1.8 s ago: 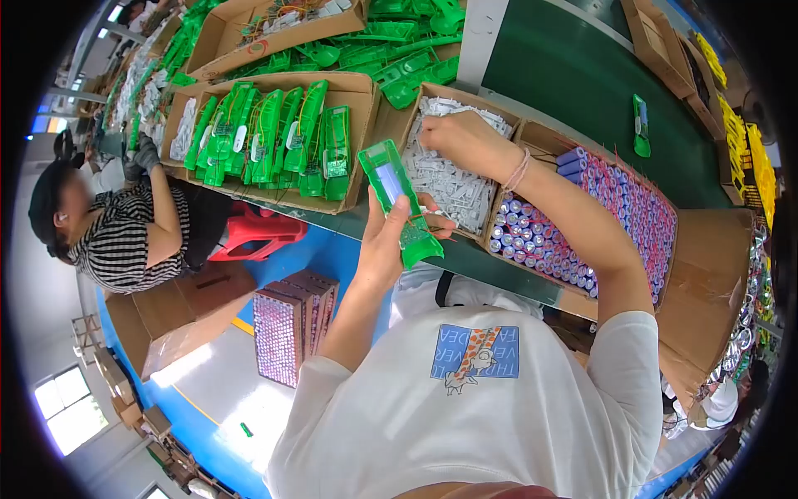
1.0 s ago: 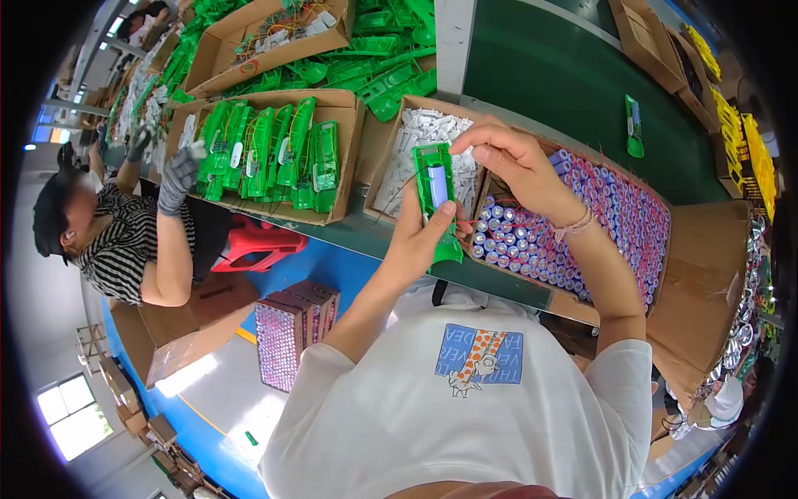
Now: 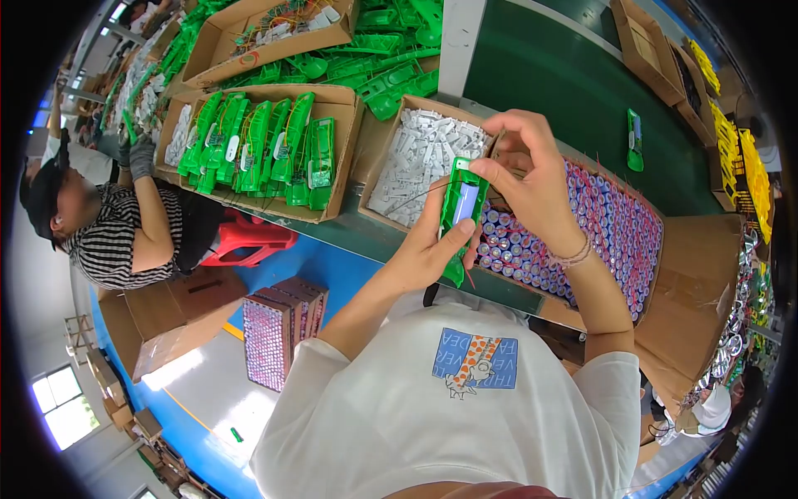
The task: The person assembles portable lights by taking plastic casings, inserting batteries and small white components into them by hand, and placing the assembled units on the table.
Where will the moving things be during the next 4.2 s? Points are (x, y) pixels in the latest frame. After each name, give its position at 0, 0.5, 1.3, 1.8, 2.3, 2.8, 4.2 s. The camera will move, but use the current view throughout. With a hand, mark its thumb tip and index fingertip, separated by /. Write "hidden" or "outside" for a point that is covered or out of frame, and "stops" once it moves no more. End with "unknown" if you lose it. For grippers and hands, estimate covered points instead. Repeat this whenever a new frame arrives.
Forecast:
green plastic light casing: (461, 218) (473, 217) (619, 112) (624, 136) stops
green plastic light casing: (319, 161) (319, 161) (319, 142) (437, 191) (475, 190) (439, 206) (382, 224)
left hand: (474, 223)/(468, 178) (489, 224)/(475, 183) (317, 164)/(304, 153) (447, 201)/(452, 188) (474, 233)/(472, 184) (451, 230)/(451, 202) (389, 219)/(388, 208)
right hand: (483, 153)/(489, 130) (487, 189)/(487, 184) (625, 90)/(622, 99) (483, 250)/(460, 249) (488, 210)/(499, 204) (501, 197)/(507, 185) (431, 187)/(427, 182)

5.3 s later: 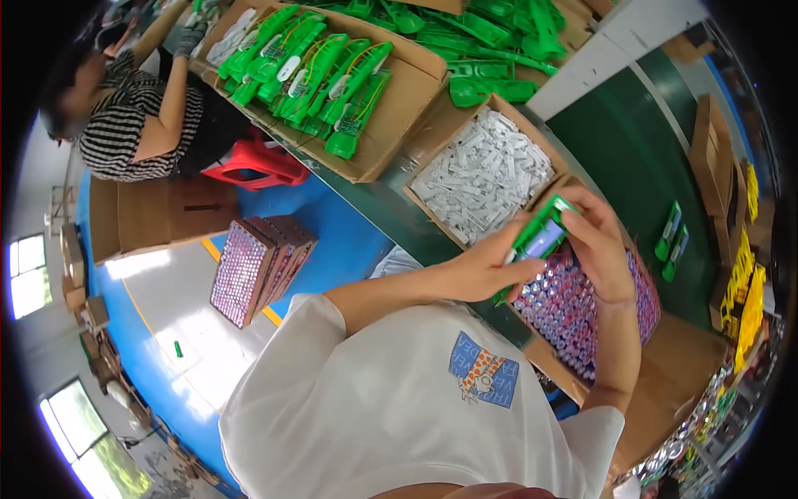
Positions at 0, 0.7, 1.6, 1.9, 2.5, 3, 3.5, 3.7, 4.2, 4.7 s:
green plastic light casing: (532, 246) (570, 230) (572, 282) (672, 182) (675, 245) stops
green plastic light casing: hidden hidden hidden hidden hidden (463, 100) (562, 270) (556, 274) (509, 277) (521, 265)
purple cylindrical battery: (542, 241) (553, 236) (556, 267) (683, 179) (683, 204) (680, 242) stops
purple cylindrical battery: hidden hidden hidden hidden hidden hidden hidden hidden (560, 276) (589, 257)
small white plastic component: (561, 205) (579, 208) (586, 232) hidden hidden hidden hidden hidden hidden hidden
left hand: (540, 267)/(544, 233) (553, 260)/(555, 217) (557, 299)/(566, 264) (402, 93)/(399, 78) (371, 98)/(343, 62) (460, 143)/(421, 64) (542, 273)/(551, 242) (535, 275)/(545, 243) (493, 283)/(509, 254) (513, 282)/(530, 246)
right hand: (560, 221)/(548, 198) (582, 213)/(573, 194) (593, 246)/(583, 229) (700, 178)/(700, 171) (659, 194)/(659, 180) (542, 290)/(545, 272) (564, 289)/(556, 282) (544, 284)/(545, 289) (534, 280)/(552, 261) (589, 278)/(579, 290)

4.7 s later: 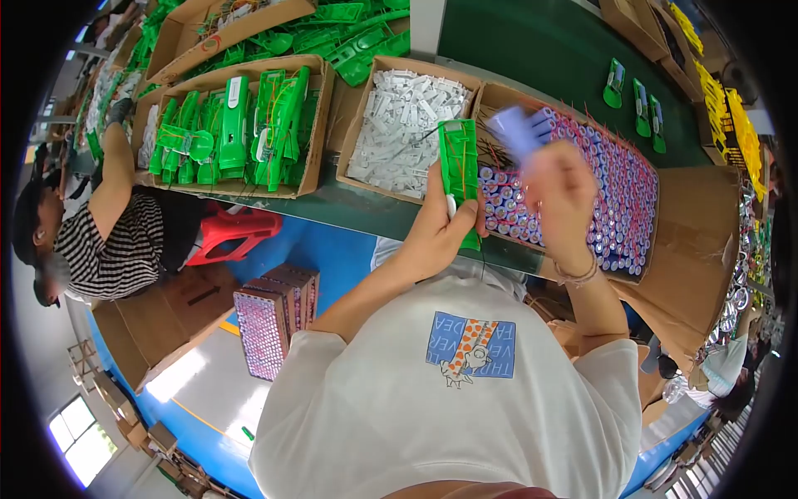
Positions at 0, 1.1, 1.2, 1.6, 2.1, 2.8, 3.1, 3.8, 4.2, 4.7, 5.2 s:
green plastic light casing: (459, 181) (382, 189) (380, 191) (381, 220) (420, 195) (457, 180) (601, 53) (620, 87) stops
green plastic light casing: hidden hidden hidden hidden hidden hidden hidden (416, 164) (461, 155) (426, 191) (441, 189)
purple cylindrical battery: (515, 133) (370, 169) (366, 172) (368, 204) (416, 178) (456, 162) (606, 42) (618, 80) stops
small white plastic component: hidden hidden hidden (381, 139) (408, 126) (445, 119) hidden hidden hidden hidden hidden
left hand: (472, 205)/(468, 164) (388, 187)/(382, 172) (385, 187)/(380, 174) (375, 217)/(381, 205) (429, 200)/(416, 167) (469, 190)/(459, 147) (258, 123)/(242, 102) (426, 165)/(434, 148) (464, 201)/(455, 145) (441, 216)/(435, 181) (452, 215)/(446, 178)
right hand: (533, 156)/(533, 174) (404, 135)/(397, 127) (404, 137)/(396, 128) (396, 138)/(390, 131) (416, 147)/(400, 119) (457, 116)/(458, 115) (616, 27)/(616, 26) (461, 221)/(446, 213) (471, 192)/(475, 180) (479, 182)/(474, 164) (480, 206)/(485, 191)

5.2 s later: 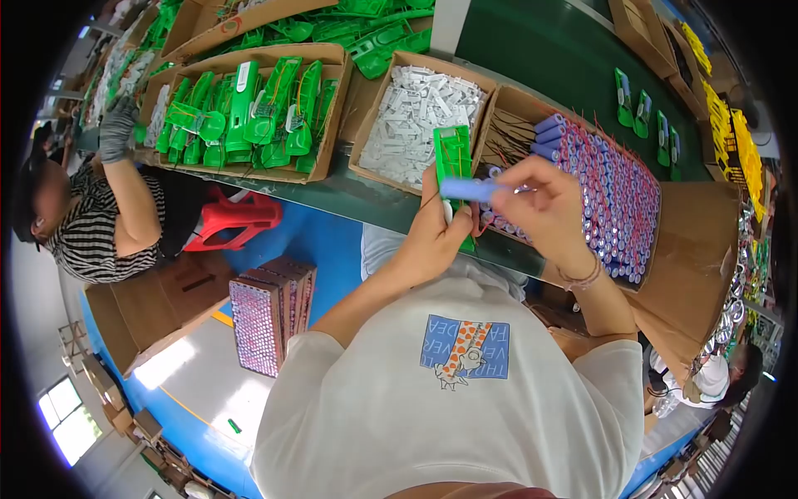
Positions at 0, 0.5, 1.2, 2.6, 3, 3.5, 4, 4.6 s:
green plastic light casing: (455, 182) (417, 172) (411, 182) (615, 76) (619, 85) (626, 100) stops
green plastic light casing: (241, 106) (241, 106) (241, 106) (241, 106) (241, 106) (247, 95) (248, 104) (434, 144)
purple cylindrical battery: (471, 190) (421, 162) (410, 160) (617, 68) (621, 78) (626, 95) stops
left hand: (464, 209)/(460, 173) (433, 204)/(416, 156) (422, 178)/(417, 167) (259, 93)/(241, 72) (252, 117)/(227, 94) (251, 124)/(228, 96) (235, 95)/(248, 70) (438, 152)/(449, 118)
right hand: (493, 200)/(499, 186) (423, 195)/(439, 176) (425, 122)/(419, 113) (620, 48)/(620, 52) (635, 40)/(622, 19) unknown

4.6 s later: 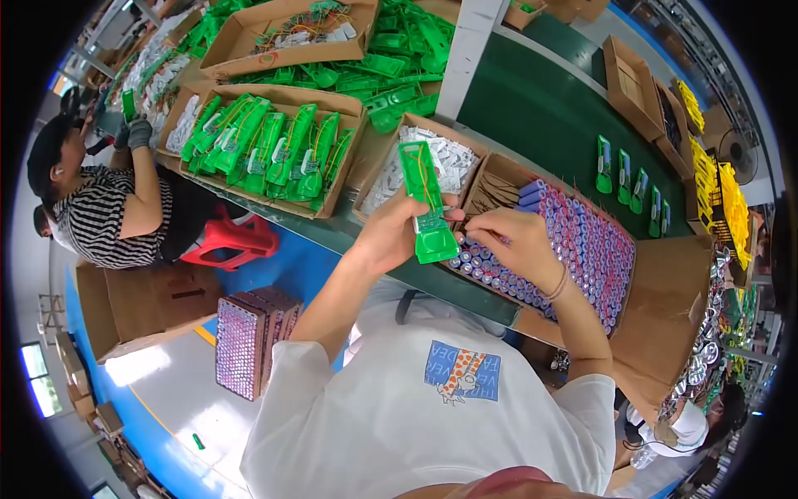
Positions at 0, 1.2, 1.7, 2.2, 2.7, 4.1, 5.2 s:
green plastic light casing: (426, 200) (463, 235) (437, 227) (371, 229) (380, 226) (443, 228) hidden
purple cylindrical battery: hidden (486, 220) (440, 215) (361, 211) (373, 206) (451, 210) hidden
left hand: (428, 207)/(441, 179) (468, 257)/(465, 212) (443, 256)/(439, 209) (375, 232)/(372, 207) (377, 219)/(381, 203) (458, 212)/(458, 206) (148, 379)/(113, 32)
right hand: (477, 239)/(474, 231) (481, 232)/(498, 235) (423, 220)/(456, 222) (411, 187)/(401, 183) (408, 175)/(405, 174) (472, 162)/(466, 187) (759, 337)/(768, 315)

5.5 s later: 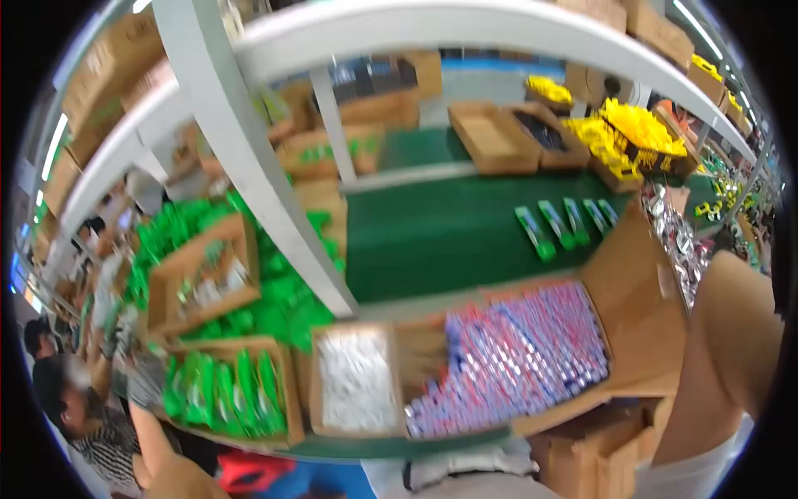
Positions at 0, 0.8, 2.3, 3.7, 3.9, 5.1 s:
green plastic light casing: hidden hidden (236, 387) (382, 425) (386, 426) (320, 443)

